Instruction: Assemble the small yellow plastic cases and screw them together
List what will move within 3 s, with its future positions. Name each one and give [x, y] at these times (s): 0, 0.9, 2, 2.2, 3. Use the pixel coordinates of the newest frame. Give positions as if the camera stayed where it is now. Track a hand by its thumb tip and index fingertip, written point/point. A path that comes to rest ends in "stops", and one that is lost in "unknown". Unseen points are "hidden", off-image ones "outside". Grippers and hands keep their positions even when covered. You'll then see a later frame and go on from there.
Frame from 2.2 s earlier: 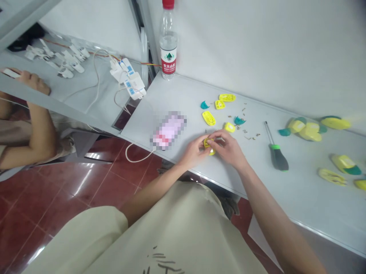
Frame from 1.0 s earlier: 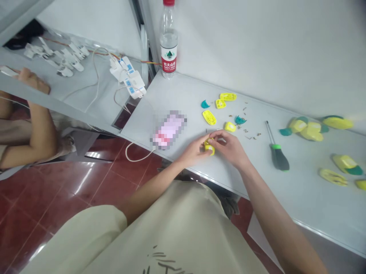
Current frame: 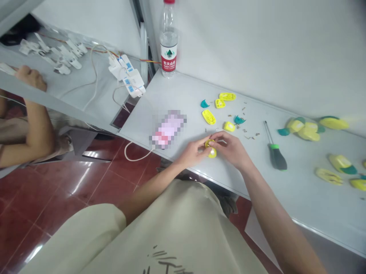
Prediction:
right hand: [210, 143]/[211, 141] [213, 146]/[212, 144] [217, 145]/[214, 142] [257, 140]/[264, 135] unknown

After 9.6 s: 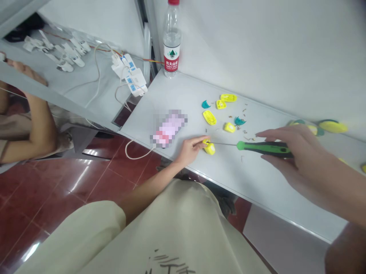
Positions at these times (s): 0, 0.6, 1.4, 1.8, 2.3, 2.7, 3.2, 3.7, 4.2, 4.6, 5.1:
small yellow plastic case: [209, 148] [209, 148] [211, 149] [212, 146] [202, 144] [198, 140] [202, 138] [203, 140] [201, 141] [204, 146] [202, 148]
green and black screwdriver: hidden [255, 147] [269, 152] [305, 158] [260, 150] stops
teal plastic cap: [240, 121] [240, 121] [240, 121] [240, 121] [240, 121] [238, 120] [227, 138] [212, 137] [209, 137] [209, 141] [209, 143]
left hand: [207, 144]/[210, 137] [207, 143]/[210, 137] [209, 144]/[212, 138] [210, 142]/[211, 134] [201, 133]/[207, 130] [204, 142]/[206, 128] [207, 142]/[204, 127] [209, 144]/[209, 131] [209, 143]/[209, 131] [207, 141]/[210, 135] [207, 141]/[209, 135]

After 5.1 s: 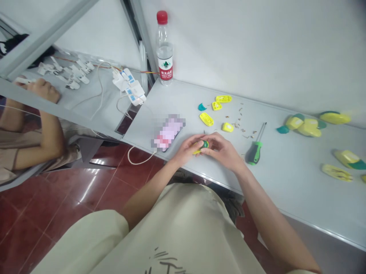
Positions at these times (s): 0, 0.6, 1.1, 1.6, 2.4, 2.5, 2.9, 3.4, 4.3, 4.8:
small yellow plastic case: [200, 149] [200, 148] [201, 149] [195, 145] [195, 143] [195, 143] [195, 138] [197, 142] [201, 140] [200, 140]
teal plastic cap: [205, 144] [205, 141] [205, 144] [197, 138] [196, 135] [196, 134] [195, 133] [197, 136] hidden hidden
left hand: [203, 142]/[207, 136] [202, 139]/[204, 133] [204, 143]/[208, 135] [197, 136]/[201, 134] [195, 134]/[196, 134] [196, 133]/[196, 135] [205, 141]/[202, 128] [208, 146]/[200, 127] [205, 139]/[207, 134] [204, 141]/[204, 130]
right hand: [202, 150]/[202, 140] [204, 148]/[198, 137] [206, 150]/[199, 139] [220, 132]/[216, 130] [251, 131]/[250, 130] [247, 129]/[246, 127] [244, 131]/[243, 132] [246, 129]/[246, 129] [216, 139]/[212, 139] [210, 139]/[208, 138]

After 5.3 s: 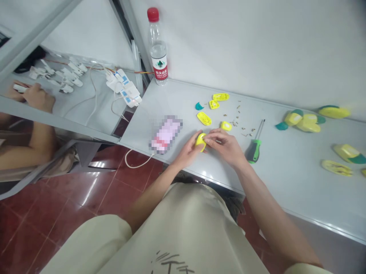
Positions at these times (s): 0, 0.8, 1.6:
green and black screwdriver: [254, 147] [254, 147] [275, 156]
right hand: [205, 140]/[204, 139] [245, 133]/[253, 132] [269, 162]/[263, 154]

